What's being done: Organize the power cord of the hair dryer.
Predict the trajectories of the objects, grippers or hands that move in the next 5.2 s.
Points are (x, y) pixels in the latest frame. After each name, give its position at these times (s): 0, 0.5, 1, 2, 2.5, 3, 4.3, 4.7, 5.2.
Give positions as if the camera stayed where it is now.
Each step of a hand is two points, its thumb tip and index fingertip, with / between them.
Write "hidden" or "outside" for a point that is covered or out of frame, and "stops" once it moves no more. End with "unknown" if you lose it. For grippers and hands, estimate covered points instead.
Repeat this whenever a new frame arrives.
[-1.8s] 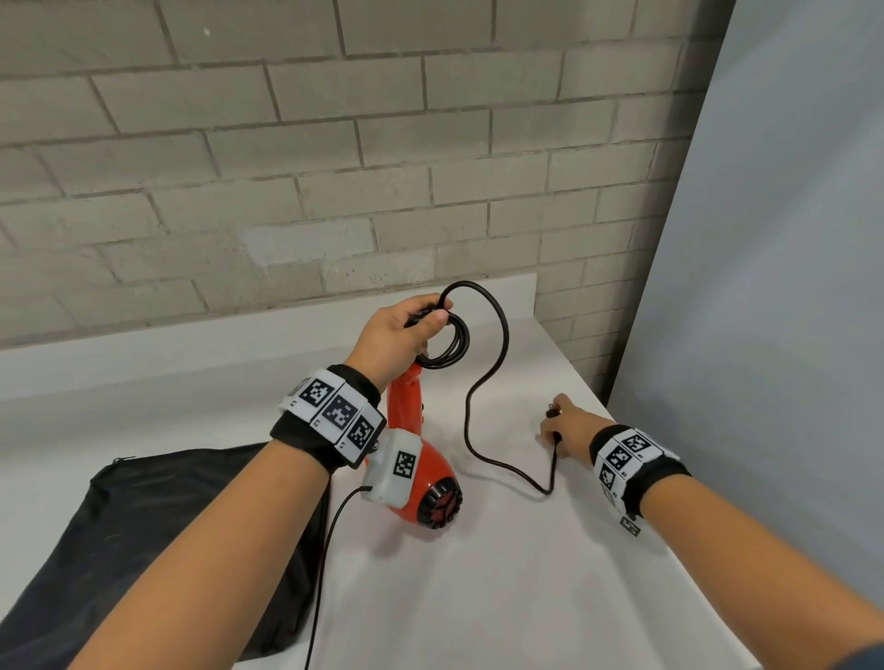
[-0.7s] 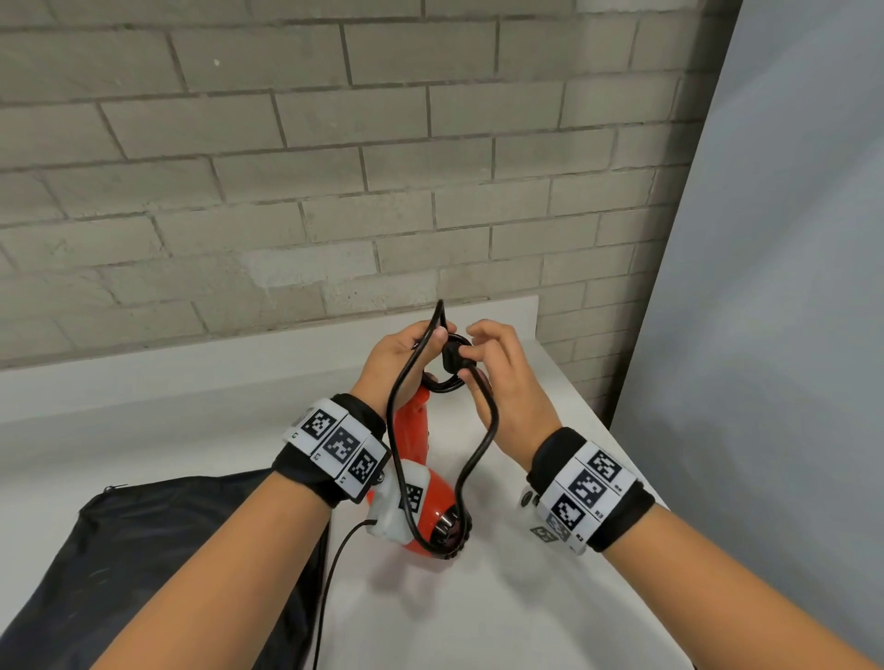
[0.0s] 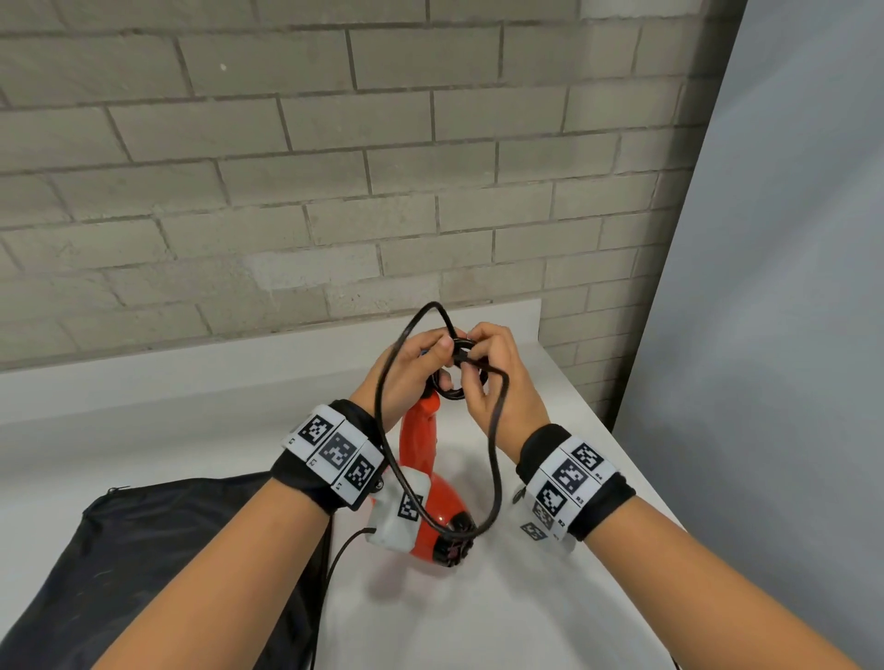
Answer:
left hand: (450, 336)/(471, 333) (433, 333)/(451, 321) (453, 339)/(469, 325) (440, 340)/(463, 336) (471, 364)/(472, 348) (471, 362)/(480, 351) (457, 339)/(464, 337) (456, 333)/(468, 339) (474, 344)/(487, 348)
right hand: (468, 363)/(464, 352) (526, 421)/(528, 434) (461, 382)/(444, 380) (496, 358)/(488, 377) (501, 293)/(495, 311) (515, 318)/(487, 341) (524, 377)/(517, 375) (483, 356)/(479, 353) (485, 362)/(486, 351)

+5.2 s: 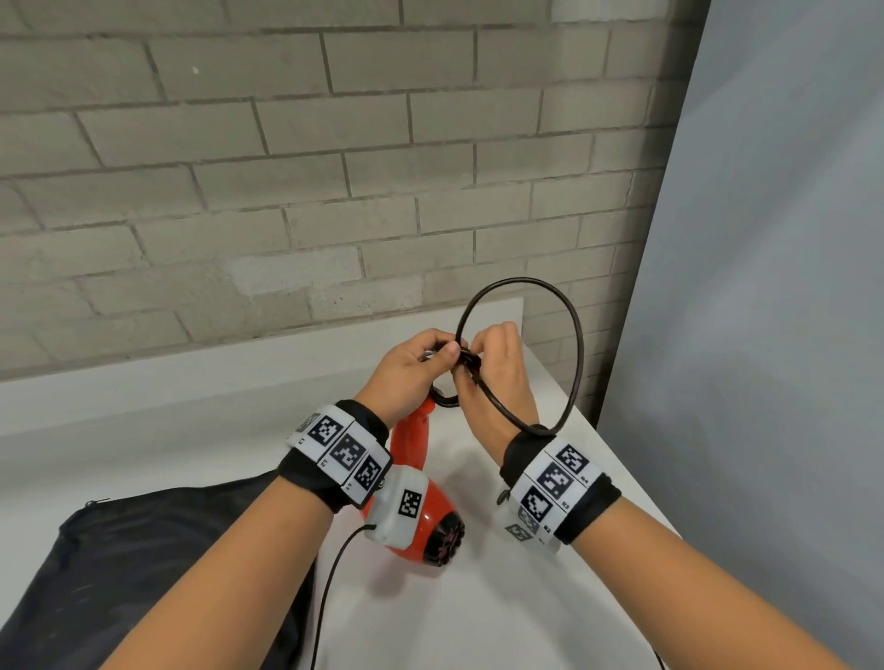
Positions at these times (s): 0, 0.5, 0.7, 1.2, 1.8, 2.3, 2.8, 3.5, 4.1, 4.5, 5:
red hair dryer with black power cord: (412, 464) (398, 466) (401, 467) (397, 465) (400, 465) (400, 483) (409, 481) (407, 468) stops
left hand: (454, 342)/(467, 346) (415, 337)/(430, 319) (428, 345)/(444, 331) (424, 342)/(444, 333) (424, 326)/(443, 342) (449, 362)/(461, 344) (456, 352)/(466, 343) (441, 333)/(452, 330) (465, 340)/(483, 340) (459, 332)/(470, 332) (451, 333)/(462, 326)
right hand: (466, 360)/(466, 350) (525, 446)/(528, 454) (502, 448)/(496, 428) (469, 404)/(459, 413) (442, 399)/(428, 412) (485, 308)/(468, 316) (533, 468)/(533, 438) (500, 367)/(507, 350) (461, 358)/(476, 340) (482, 368)/(482, 349) (526, 434)/(517, 424)

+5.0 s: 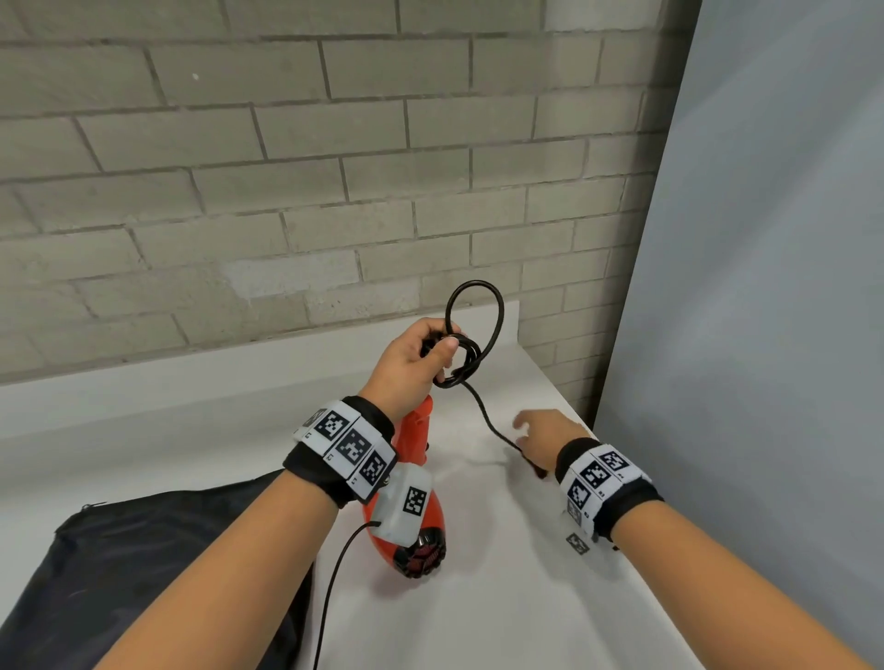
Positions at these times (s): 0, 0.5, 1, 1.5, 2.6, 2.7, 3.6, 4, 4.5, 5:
left hand: (449, 334)/(459, 327) (451, 340)/(466, 332) (451, 339)/(466, 340) (456, 355)/(465, 340) (444, 340)/(460, 336) (446, 338)/(462, 337) (463, 346)/(477, 348) (428, 337)/(452, 333) (445, 344)/(460, 353) (447, 358)/(457, 341)
right hand: (523, 435)/(514, 425) (477, 411)/(470, 418) (469, 392)/(461, 407) (499, 308)/(493, 325) (539, 417)/(529, 417) (529, 384)/(523, 379) (464, 371)/(459, 341) (525, 463)/(527, 468) (451, 389)/(436, 395) (498, 317)/(489, 330)

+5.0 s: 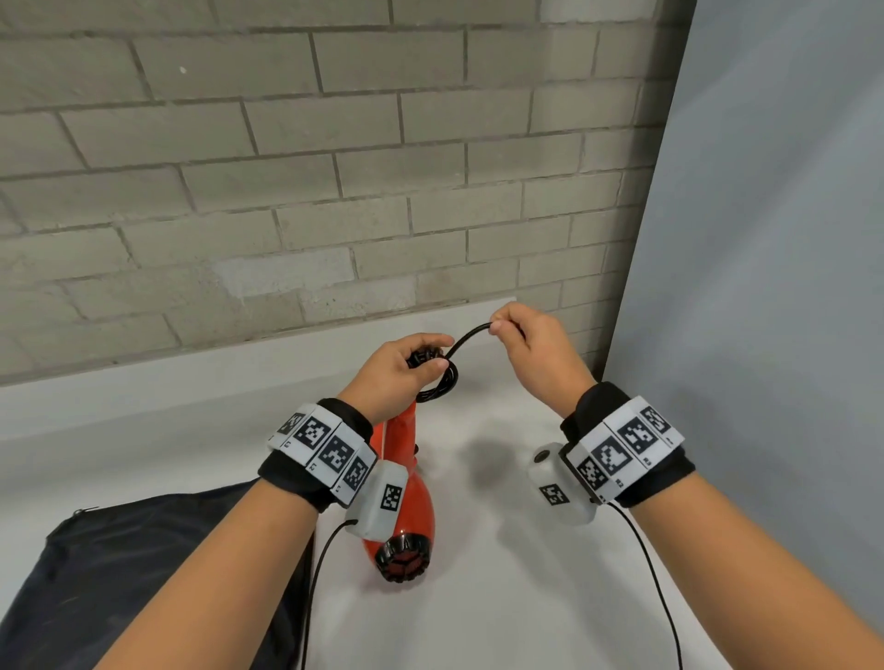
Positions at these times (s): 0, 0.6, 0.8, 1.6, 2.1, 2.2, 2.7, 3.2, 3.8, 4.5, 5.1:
red hair dryer with black power cord: (401, 474) (402, 476) (404, 476) (407, 476) (399, 471) (397, 468) (403, 470) (401, 485) (395, 504) (388, 487) (385, 499)
left hand: (444, 357)/(454, 339) (440, 346)/(452, 341) (441, 346)/(452, 339) (451, 340)/(466, 347) (428, 341)/(449, 339) (426, 345)/(448, 340) (447, 352)/(463, 356) (449, 374)/(448, 361) (455, 375)/(468, 370) (406, 299)/(424, 299) (399, 309)/(418, 315)
right hand: (496, 315)/(487, 328) (517, 430)/(521, 419) (515, 508)/(506, 499) (446, 387)/(459, 378) (503, 420)/(502, 435) (530, 440)/(525, 452) (441, 411)/(426, 386) (506, 334)/(496, 339) (501, 308)/(493, 312) (499, 417)/(500, 423) (441, 345)/(441, 335)

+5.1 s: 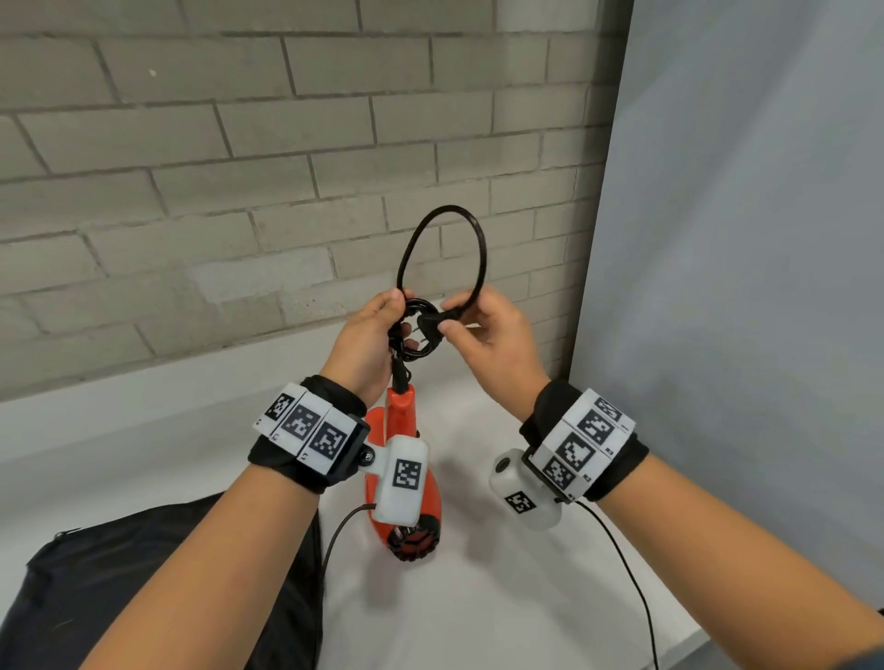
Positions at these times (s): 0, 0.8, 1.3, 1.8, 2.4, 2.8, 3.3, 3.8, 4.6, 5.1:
left hand: (399, 292)/(418, 295) (385, 287)/(411, 298) (413, 296)/(427, 298) (445, 333)/(454, 314) (404, 304)/(415, 305) (397, 300)/(408, 298) (410, 300)/(429, 301) (418, 310)/(432, 302) (435, 326)/(431, 325) (442, 326)/(452, 316)
right hand: (442, 321)/(444, 309) (444, 349)/(441, 364) (452, 357)/(442, 370) (494, 265)/(484, 278) (489, 330)/(483, 338) (481, 320)/(473, 320) (421, 340)/(436, 335) (415, 348)/(425, 340) (449, 326)/(436, 332) (461, 286)/(456, 286)

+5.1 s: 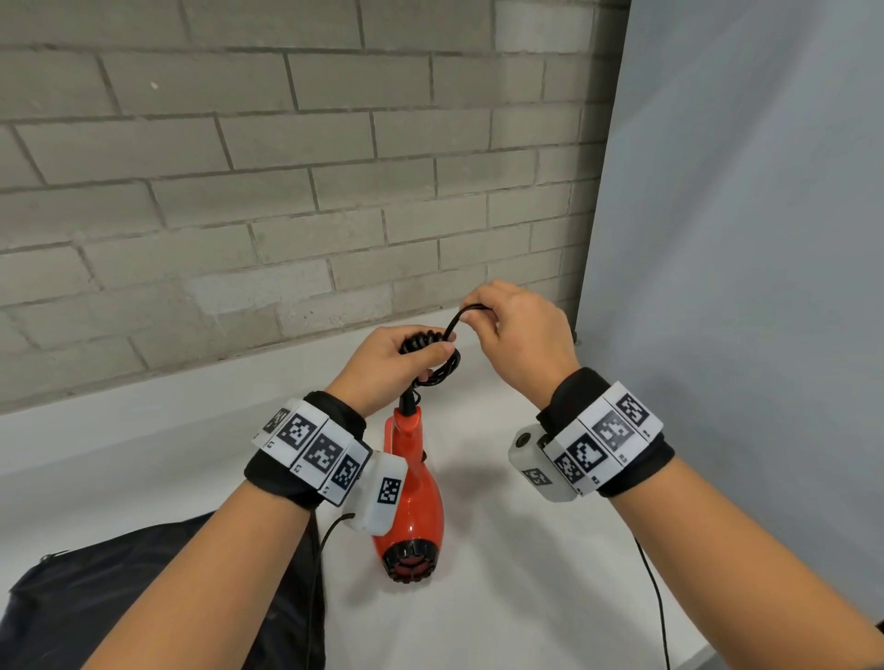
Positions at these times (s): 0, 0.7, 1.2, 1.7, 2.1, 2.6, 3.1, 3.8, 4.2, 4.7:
red hair dryer with black power cord: (410, 489) (405, 485) (411, 486) (417, 491) stops
left hand: (449, 340)/(458, 330) (419, 320)/(423, 316) (421, 313)/(441, 322) (441, 319)/(461, 326) (424, 316)/(455, 323) (431, 313)/(435, 317) (451, 319)/(460, 326) (448, 310)/(463, 306) (416, 308)/(420, 311) (417, 309)/(423, 316)
right hand: (468, 301)/(462, 301) (481, 351)/(476, 350) (437, 353)/(446, 350) (453, 356)/(429, 326) (438, 356)/(439, 350) (446, 356)/(459, 378) (480, 313)/(474, 312) (484, 311)/(468, 304) (462, 354)/(442, 319) (429, 374)/(443, 331)

